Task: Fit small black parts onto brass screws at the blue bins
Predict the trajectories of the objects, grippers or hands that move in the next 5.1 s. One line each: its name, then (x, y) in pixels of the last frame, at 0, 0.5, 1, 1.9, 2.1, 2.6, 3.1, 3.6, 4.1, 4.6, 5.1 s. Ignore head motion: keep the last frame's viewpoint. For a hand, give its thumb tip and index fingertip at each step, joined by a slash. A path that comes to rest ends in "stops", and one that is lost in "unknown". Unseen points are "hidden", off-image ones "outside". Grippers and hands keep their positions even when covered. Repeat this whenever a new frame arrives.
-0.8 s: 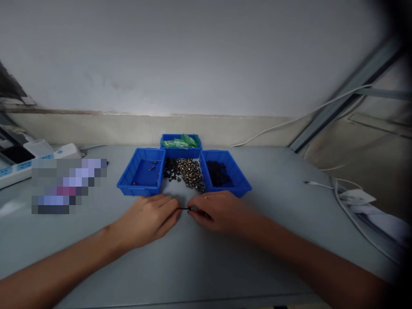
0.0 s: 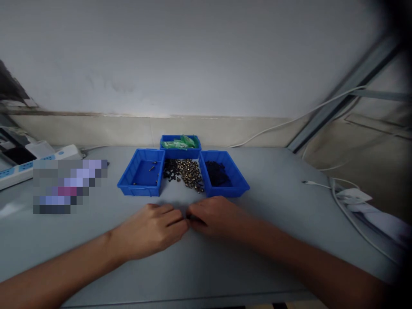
thin dark screw with small black part: (188, 217) (185, 207) (183, 205) hidden hidden hidden hidden (178, 211) (181, 208) (182, 207) (179, 211)
left hand: (183, 227)/(182, 230) (180, 212)/(177, 216) (176, 207)/(175, 210) (172, 212)/(168, 217) (172, 213)/(169, 216) (172, 213)/(169, 216) (172, 212)/(169, 215) (177, 214)/(174, 215) (179, 212)/(177, 215) (179, 211)/(173, 217) (177, 214)/(173, 218)
right hand: (193, 220)/(196, 221) (193, 210)/(191, 207) (197, 213)/(188, 215) (173, 182)/(171, 182) (172, 183)/(171, 183) (179, 179)/(175, 182) (180, 177)/(177, 181) (187, 213)/(184, 218) unknown

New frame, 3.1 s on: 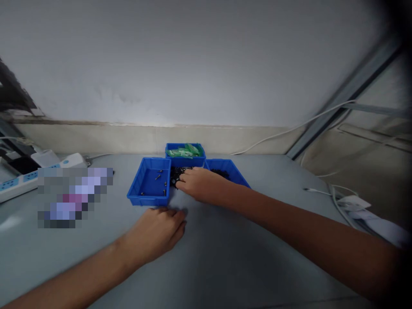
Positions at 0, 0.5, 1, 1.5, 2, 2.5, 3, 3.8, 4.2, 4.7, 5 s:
left hand: (182, 223)/(179, 226) (188, 225)/(183, 225) (190, 223)/(187, 225) (189, 222)/(182, 228) (188, 225)/(182, 228) (191, 229)/(183, 232) (190, 230)/(185, 232) (191, 226)/(183, 229) (192, 227)/(184, 231) (192, 227)/(184, 233) (193, 230)/(186, 233)
right hand: (188, 187)/(185, 190) (198, 224)/(195, 229) unknown

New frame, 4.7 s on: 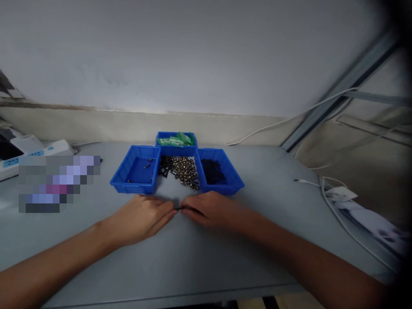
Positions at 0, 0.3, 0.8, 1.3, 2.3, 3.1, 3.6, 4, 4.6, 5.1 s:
thin dark screw with small black part: (178, 209) (178, 209) (178, 211) (179, 212) (179, 209) (179, 213) (176, 218) (179, 215) (178, 211) (178, 209)
left hand: (175, 213)/(168, 218) (176, 215)/(170, 218) (176, 217)/(168, 221) (176, 218)/(172, 220) (175, 214)/(168, 219) (174, 217)/(173, 215) (173, 222)/(172, 224) (175, 220)/(172, 219) (174, 218)/(168, 219) (175, 215)/(166, 218)
right hand: (185, 212)/(188, 214) (186, 212)/(187, 212) (186, 214)/(189, 216) (185, 215)/(185, 212) (187, 213)/(186, 209) (185, 215)/(189, 218) (185, 217)/(189, 220) (184, 221)/(189, 220) (187, 216)/(189, 215) (186, 213)/(190, 216)

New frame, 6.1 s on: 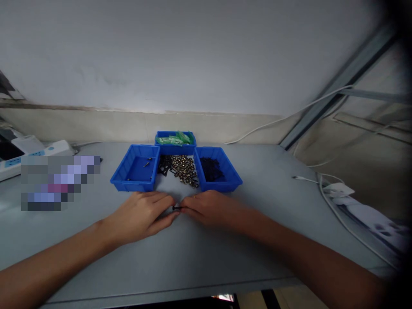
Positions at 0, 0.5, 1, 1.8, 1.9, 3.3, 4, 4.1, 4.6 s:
thin dark screw with small black part: (177, 208) (176, 217) (178, 214) (177, 206) stops
left hand: (175, 214)/(167, 215) (174, 220)/(175, 219) (173, 217)/(170, 219) (174, 211)/(168, 216) stops
right hand: (186, 210)/(188, 213) (184, 214)/(189, 217) (184, 220)/(190, 217) (184, 208)/(188, 209) (183, 210)/(187, 207) (185, 208)/(183, 199) (186, 207)/(186, 202) (186, 207)/(188, 205) (185, 206)/(185, 201)

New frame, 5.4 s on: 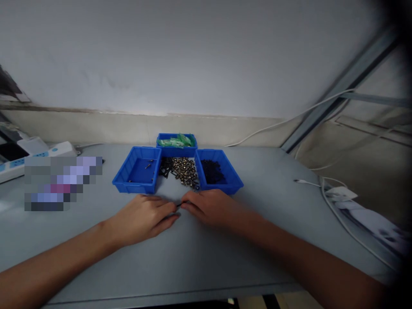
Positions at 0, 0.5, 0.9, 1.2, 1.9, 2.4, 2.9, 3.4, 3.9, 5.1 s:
thin dark screw with small black part: (179, 205) (178, 206) (179, 203) (179, 203) (178, 204) (177, 205) (179, 209) (174, 218) (179, 212) (180, 210)
left hand: (175, 217)/(172, 216) (173, 211)/(169, 214) (173, 209)/(168, 213) (173, 208)/(167, 213) (174, 209)/(167, 214) (175, 211)/(167, 215) (175, 215)/(178, 212) (171, 218)/(172, 220) (174, 217)/(172, 217) (175, 215)/(171, 215)
right hand: (184, 206)/(189, 206) (184, 208)/(187, 207) (187, 207)/(186, 201) (186, 209)/(186, 202) (185, 208)/(190, 210) (185, 208)/(189, 207) (186, 211)/(189, 213) (185, 217)/(188, 217) (184, 213)/(189, 214) (187, 213)/(190, 215)

